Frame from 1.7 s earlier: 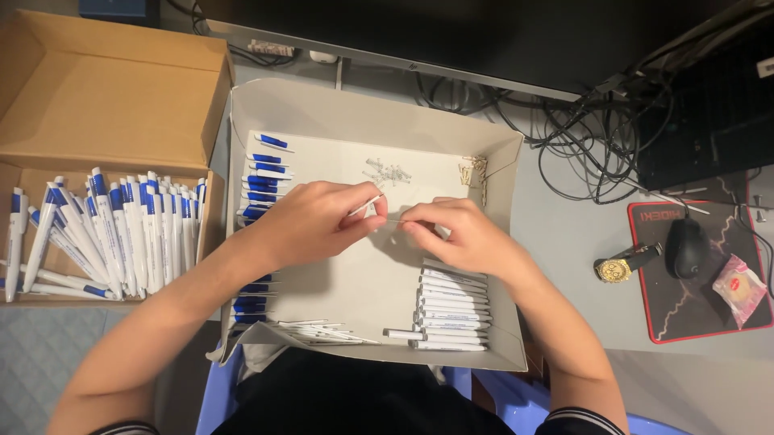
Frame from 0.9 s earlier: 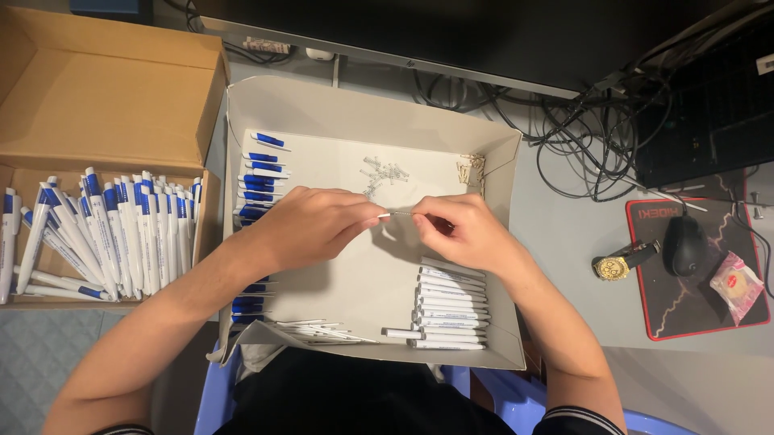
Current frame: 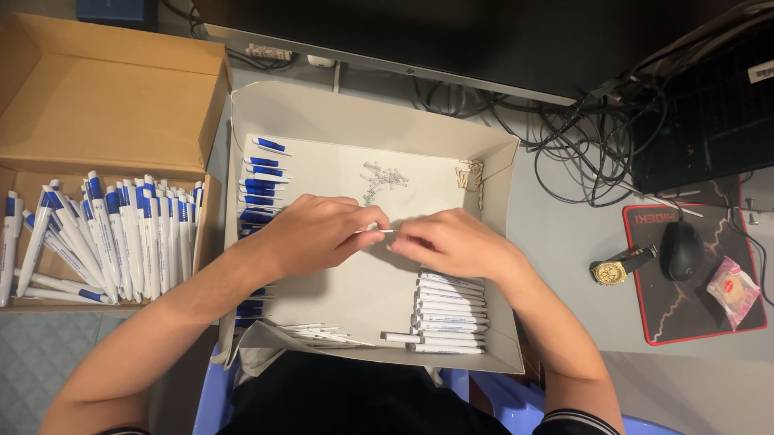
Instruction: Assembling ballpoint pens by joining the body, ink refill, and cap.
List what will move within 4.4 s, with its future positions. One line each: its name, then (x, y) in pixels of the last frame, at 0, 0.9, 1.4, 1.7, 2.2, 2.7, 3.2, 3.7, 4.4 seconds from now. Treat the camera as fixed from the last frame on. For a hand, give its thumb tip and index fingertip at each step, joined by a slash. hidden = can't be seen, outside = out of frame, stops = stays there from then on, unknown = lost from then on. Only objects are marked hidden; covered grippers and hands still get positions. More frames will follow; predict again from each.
white pen barrel: hidden hidden hidden (412, 237) (409, 237) (409, 237) (403, 233) (403, 234) (396, 245)
left hand: (379, 234)/(372, 236) (368, 235)/(364, 235) (367, 236)/(368, 235) (367, 233)/(370, 227) (370, 233)/(376, 226) (375, 235)/(370, 234) (383, 239)/(401, 203) (383, 236)/(403, 221) (377, 235)/(387, 241)
right hand: (398, 240)/(402, 248) (420, 274)/(426, 265) (422, 269)/(426, 267) (411, 249)/(412, 241) (403, 242)/(401, 233) (401, 241)/(398, 233) (404, 238)/(402, 229) (406, 241)/(398, 231) (407, 249)/(404, 243)

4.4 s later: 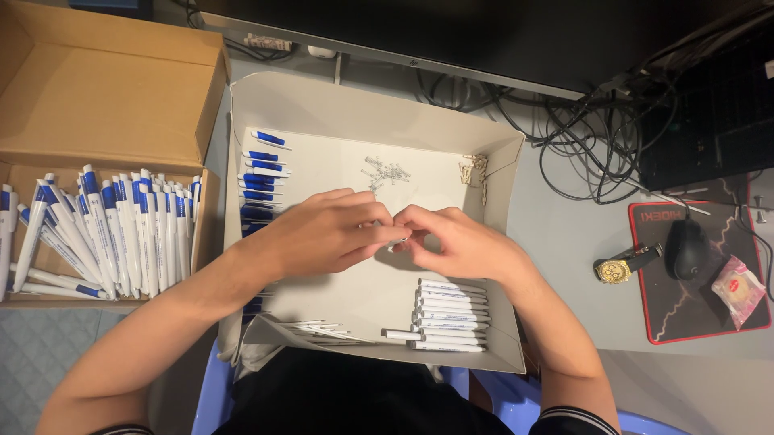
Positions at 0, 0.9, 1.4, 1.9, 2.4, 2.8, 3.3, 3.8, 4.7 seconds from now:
left hand: (379, 234)/(389, 240) (376, 237)/(404, 238) (375, 238)/(411, 236) (384, 242)/(398, 240) (391, 252)/(392, 242) (390, 248)/(392, 242) (383, 249)/(394, 248) (382, 251)/(390, 250) (279, 134)/(274, 144)
right hand: (409, 248)/(407, 242) (493, 152)/(497, 167) (488, 155)/(490, 169) (452, 185)/(462, 187) (429, 229)/(426, 235) (417, 245)/(413, 253) (415, 248)/(410, 252) (405, 252)/(402, 254) (404, 248)/(391, 245)

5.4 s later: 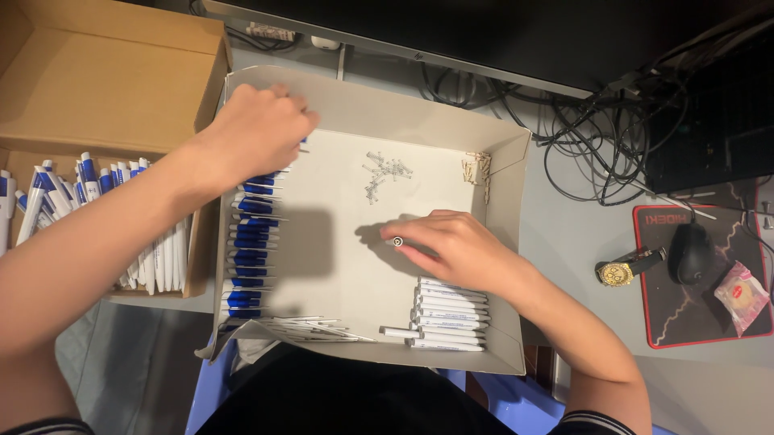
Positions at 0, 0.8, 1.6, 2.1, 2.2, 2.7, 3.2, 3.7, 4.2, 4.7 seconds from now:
white pen barrel: (398, 242) (411, 225) (403, 234) (399, 241) (401, 243) (411, 241) (400, 249) (395, 254) (395, 258) (394, 263)
blue pen cap with white clicker: (298, 143) (364, 216) (374, 231) (371, 238) (372, 241) (345, 241) (344, 242) hidden hidden hidden
small beige click mechanism piece: (398, 242) (390, 220) hidden hidden hidden hidden hidden hidden hidden hidden
left hand: (285, 136)/(289, 134) (356, 224)/(356, 215) (370, 235)/(375, 220) (376, 244)/(383, 236) (377, 247)/(386, 239) (359, 249)/(370, 244) (353, 250)/(364, 233) (365, 262)/(373, 252) (367, 265)/(370, 261) (368, 275)/(375, 260)
right hand: (401, 247)/(383, 235) (413, 232)/(401, 218) (404, 237)/(384, 228) (397, 246)/(381, 236) (399, 248)/(383, 234) (440, 254)/(430, 229) (438, 259)/(427, 253) (435, 259)/(423, 250) (433, 265)/(427, 258) (431, 272)/(425, 262)

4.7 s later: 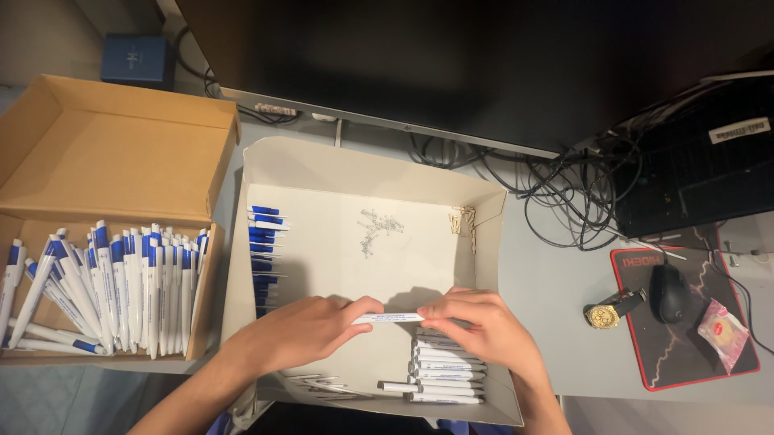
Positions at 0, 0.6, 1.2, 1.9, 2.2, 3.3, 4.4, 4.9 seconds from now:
left hand: (365, 331)/(372, 315) (367, 327)/(373, 319) (367, 324)/(363, 326) (371, 324)/(364, 328) (371, 332)/(367, 325) (371, 328)/(358, 331) (369, 333)/(363, 329) (369, 334)/(359, 339)
right hand: (426, 326)/(419, 315) (426, 319)/(417, 322) (418, 324)/(416, 320) (416, 326)/(421, 329) (418, 326)/(428, 334) (414, 329)/(412, 326) (417, 328)/(439, 339) (413, 339)/(411, 330)

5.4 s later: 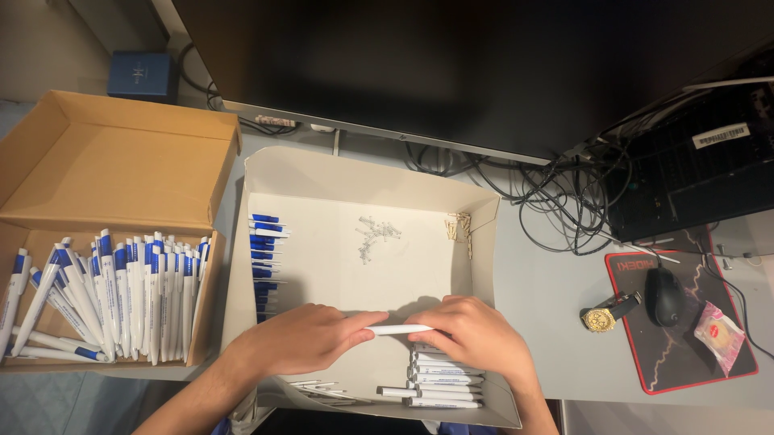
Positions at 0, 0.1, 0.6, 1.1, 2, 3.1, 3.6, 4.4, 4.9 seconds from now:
left hand: (369, 336)/(381, 326) (368, 336)/(383, 321) (365, 334)/(381, 320) (367, 334)/(382, 322) (368, 334)/(381, 321) (368, 338)/(371, 337) (366, 349)/(376, 332) (369, 338)/(366, 341) (369, 338)/(373, 339)
right hand: (413, 332)/(409, 337) (413, 333)/(410, 339) (412, 334)/(413, 342) (412, 334)/(433, 347) (414, 334)/(443, 347) (414, 334)/(404, 330) (415, 334)/(427, 341) (414, 334)/(408, 336) (414, 335)/(429, 344)

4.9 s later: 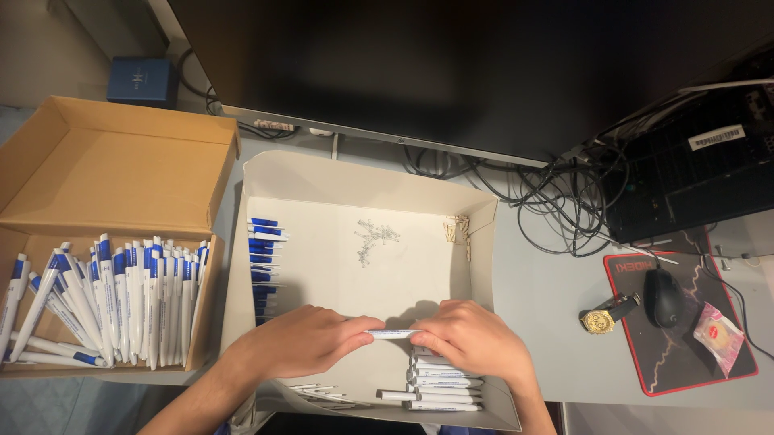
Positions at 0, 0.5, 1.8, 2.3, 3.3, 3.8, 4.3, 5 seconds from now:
white pen barrel: (392, 334) (395, 335) (385, 340) (396, 339) (193, 278) (140, 298) (131, 304) hidden
blue pen cap with white clicker: hidden hidden hidden hidden (91, 249) (114, 242) (101, 249) hidden
left hand: (368, 340)/(373, 342) (369, 345)/(368, 344) (374, 350)/(377, 335) (372, 349)/(377, 337) (171, 267)/(174, 265) (143, 235)/(101, 275) (154, 240)/(122, 235) (305, 304)/(301, 298)
right hand: (414, 337)/(428, 347) (412, 343)/(409, 339) (413, 343)/(443, 359) (414, 347)/(405, 339) unknown

